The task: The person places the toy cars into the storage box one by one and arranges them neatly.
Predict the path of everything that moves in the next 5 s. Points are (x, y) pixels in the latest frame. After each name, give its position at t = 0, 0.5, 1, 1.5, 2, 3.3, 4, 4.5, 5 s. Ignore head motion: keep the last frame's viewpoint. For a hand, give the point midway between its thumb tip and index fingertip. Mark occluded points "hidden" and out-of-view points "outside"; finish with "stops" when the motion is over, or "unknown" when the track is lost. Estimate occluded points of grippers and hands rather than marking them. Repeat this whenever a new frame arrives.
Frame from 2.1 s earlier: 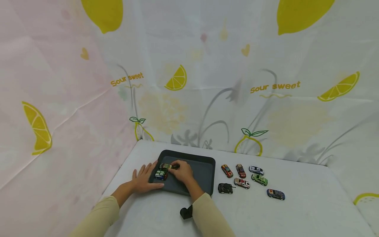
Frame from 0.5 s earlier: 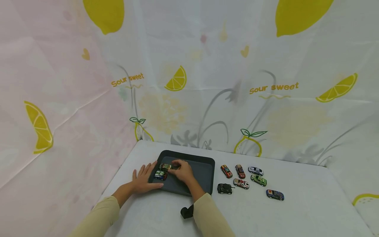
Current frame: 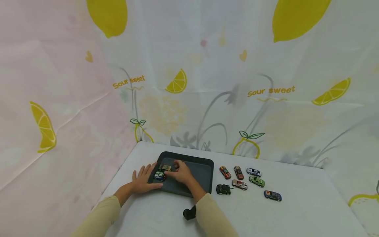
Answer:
right hand: (166, 167) (175, 161) (194, 162) (207, 164) (218, 164) (247, 174) (255, 184) stops

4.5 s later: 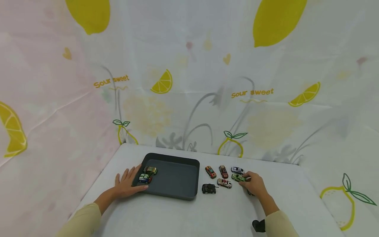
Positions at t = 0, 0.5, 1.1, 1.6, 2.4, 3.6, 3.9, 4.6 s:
bright green toy car: (239, 178) (239, 178) (238, 179) (231, 169) (199, 160) (189, 161) (187, 161) (180, 163)
right hand: (239, 182) (239, 182) (239, 182) (231, 174) (199, 163) (189, 165) (186, 164) (179, 166)

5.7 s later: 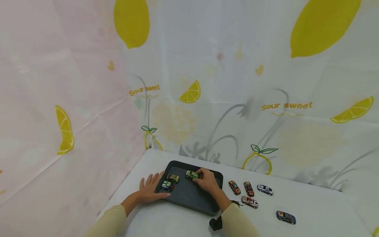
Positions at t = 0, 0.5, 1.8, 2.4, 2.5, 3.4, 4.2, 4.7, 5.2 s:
bright green toy car: (192, 174) (190, 174) (184, 173) (181, 171) (181, 171) (176, 169) stops
right hand: (191, 177) (188, 177) (183, 176) (180, 173) (180, 173) (180, 174) (180, 174) (182, 177) (184, 177)

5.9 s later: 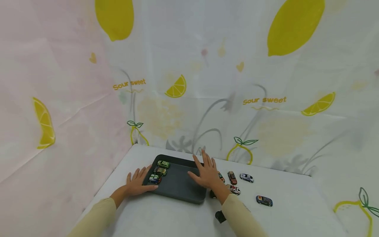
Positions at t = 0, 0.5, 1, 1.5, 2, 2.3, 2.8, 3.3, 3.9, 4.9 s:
right hand: (188, 164) (210, 164) (232, 168) (225, 174) (211, 178) (209, 184) (214, 196) (213, 200) (216, 202) (216, 198)

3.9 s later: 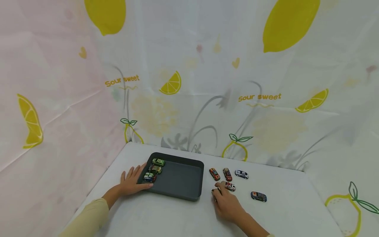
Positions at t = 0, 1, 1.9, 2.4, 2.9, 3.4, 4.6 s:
dark toy tank: (215, 195) (214, 192) (206, 176) (196, 173) (190, 173) (179, 176) (172, 177)
right hand: (211, 200) (211, 196) (202, 179) (193, 174) (186, 175) (175, 178) (167, 179)

